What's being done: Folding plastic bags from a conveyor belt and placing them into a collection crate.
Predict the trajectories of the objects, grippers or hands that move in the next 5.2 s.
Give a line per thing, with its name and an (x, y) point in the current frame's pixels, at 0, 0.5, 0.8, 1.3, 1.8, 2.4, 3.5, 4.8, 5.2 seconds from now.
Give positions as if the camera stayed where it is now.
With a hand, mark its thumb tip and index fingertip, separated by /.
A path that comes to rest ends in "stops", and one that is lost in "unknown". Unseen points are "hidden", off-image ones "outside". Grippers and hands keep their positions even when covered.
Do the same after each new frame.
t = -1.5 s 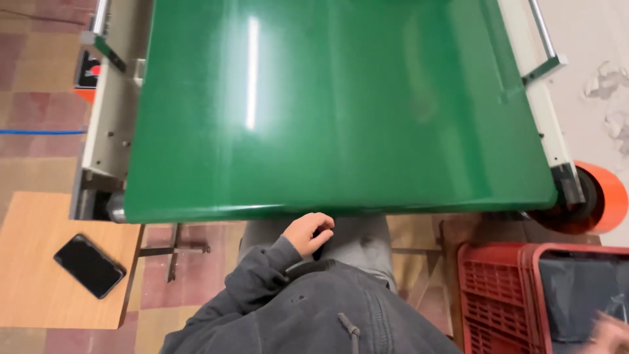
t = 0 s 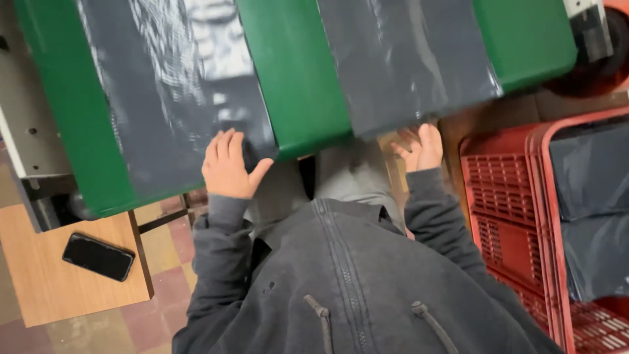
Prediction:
dark gray plastic bag: (408, 49) (415, 69) (391, 88) (351, 63) (354, 77) (358, 56) (357, 49) (349, 8) (349, 8)
dark gray plastic bag: (177, 84) (140, 24) (140, 24) (140, 24) (140, 24) (140, 24) (140, 24) (183, 108) (128, 152)
left hand: (276, 164)/(243, 138) (394, 129)/(400, 125) (384, 166)/(390, 152) (281, 44)/(274, 44) (289, 46)/(275, 33) outside (347, 41)/(341, 61) (147, 179)/(157, 181) (74, 231)/(90, 236)
right hand: (424, 124)/(425, 121) (461, 140)/(454, 126) (515, 125)/(514, 113) (407, 31)/(419, 27) (383, 13)/outside outside (355, 99)/(346, 83) (259, 149)/(262, 140) (237, 160)/(228, 128)

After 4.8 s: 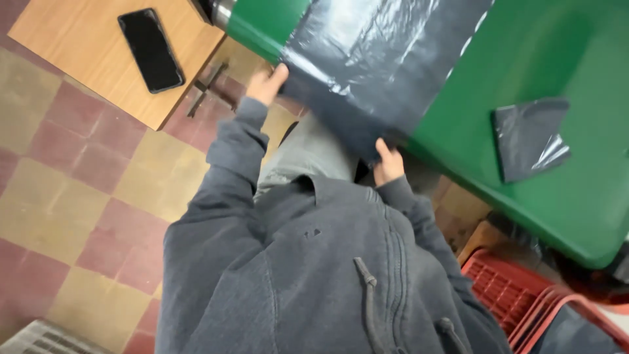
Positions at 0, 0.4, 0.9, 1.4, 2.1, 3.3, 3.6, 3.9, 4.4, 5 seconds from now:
dark gray plastic bag: (374, 59) (390, 62) outside outside outside (418, 12) (434, 23) (441, 31) (572, 77) (557, 89)
left hand: (284, 71)/(280, 79) (323, 80)/(301, 90) outside outside outside outside/(392, 23) outside/(400, 2) outside (572, 37)/(556, 33) (547, 52)/(527, 50)
right hand: (382, 141)/(383, 135) (466, 158)/(472, 130) outside outside outside (401, 73)/(397, 67) (438, 67)/(437, 53) (436, 68)/(436, 58) (592, 96)/outside (517, 90)/(556, 71)

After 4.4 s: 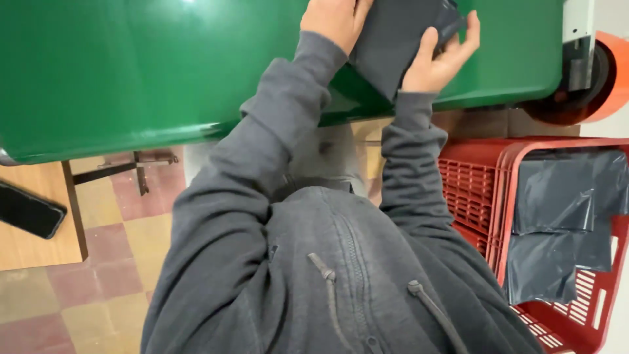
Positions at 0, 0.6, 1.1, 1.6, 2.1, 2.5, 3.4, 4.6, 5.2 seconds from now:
dark gray plastic bag: hidden hidden (403, 74) (591, 265) (559, 260) (554, 237) hidden hidden hidden
dark gray plastic bag: (395, 39) (395, 45) (382, 59) (566, 252) (552, 256) (545, 231) (547, 244) hidden hidden
left hand: outside (368, 7)/(351, 12) (386, 44)/(383, 29) (563, 249)/(591, 244) (523, 284)/(567, 280) (560, 291)/(578, 255) (567, 316)/(602, 297) (218, 130)/(220, 122) (277, 146)/(270, 128)
right hand: (430, 34)/(470, 19) (364, 68)/(382, 31) (369, 66)/(422, 12) (576, 263)/(583, 255) (592, 288)/(599, 283) (563, 252)/(562, 252) (564, 236)/(569, 221) (409, 115)/(410, 118) (399, 112)/(401, 109)

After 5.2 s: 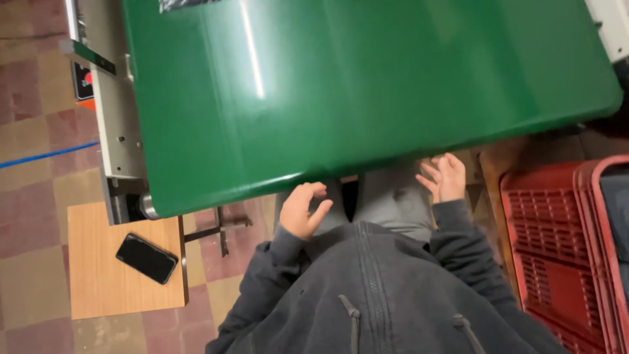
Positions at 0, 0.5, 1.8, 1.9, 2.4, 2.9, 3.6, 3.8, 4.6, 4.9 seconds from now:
dark gray plastic bag: hidden (440, 107) (387, 92) (382, 95) (389, 98) (397, 97) (411, 112) (418, 118) (402, 106) (391, 112)
left hand: (332, 204)/(326, 190) (387, 184)/(396, 144) (331, 70)/(319, 67) (332, 68)/(316, 66) (318, 68)/(351, 77) (327, 101)/(318, 86) (359, 164)/(360, 140) (396, 164)/(386, 157) (370, 114)/(351, 106) (235, 183)/(233, 190)
right hand: (445, 159)/(449, 155) (443, 161)/(447, 157) (429, 39)/(442, 20) (419, 45)/(426, 19) (426, 47)/(429, 34) (450, 118)/(449, 100) (410, 130)/(420, 92) (390, 171)/(385, 150) (425, 125)/(444, 127) (368, 173)/(367, 173)

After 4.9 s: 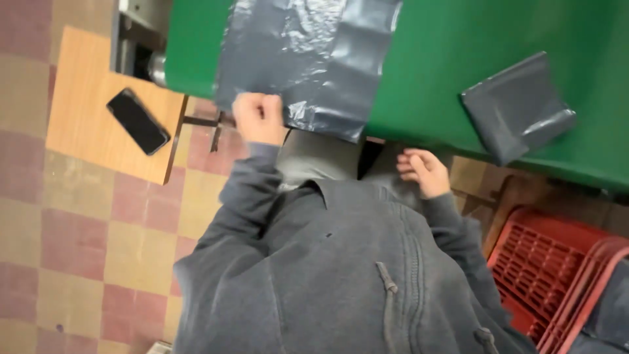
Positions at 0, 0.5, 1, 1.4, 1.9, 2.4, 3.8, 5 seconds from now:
dark gray plastic bag: (517, 108) (517, 108) (517, 108) (517, 108) (517, 108) (517, 108) (517, 108) (460, 111)
dark gray plastic bag: (307, 54) (277, 52) outside outside outside (331, 29) (385, 54) (501, 114)
left hand: (275, 101)/(270, 108) (218, 82)/(222, 97) (235, 20)/(248, 10) outside outside outside/(264, 4) (352, 23)/(339, 10) (456, 76)/(461, 44)
right hand: (413, 155)/(409, 153) (347, 114)/(342, 122) (427, 95)/(434, 57) outside outside (390, 61)/(386, 58) (376, 81)/(372, 76) (482, 125)/(527, 124)

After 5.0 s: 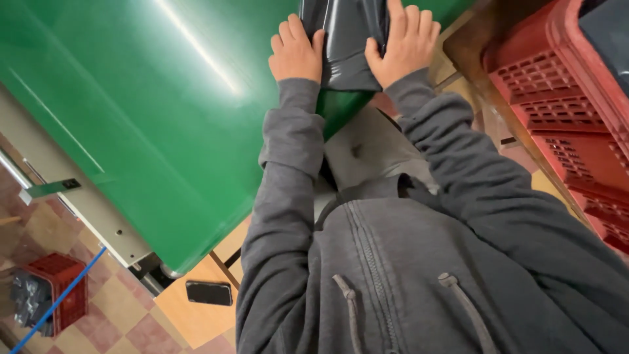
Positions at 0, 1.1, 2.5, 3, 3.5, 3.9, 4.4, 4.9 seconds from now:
left hand: (319, 32)/(290, 16) (391, 123)/(396, 99) (330, 146)/(317, 133) (312, 164)/(306, 163) (320, 163)/(320, 161) (317, 166)/(316, 163) (354, 181)/(351, 173) (380, 160)/(373, 148)

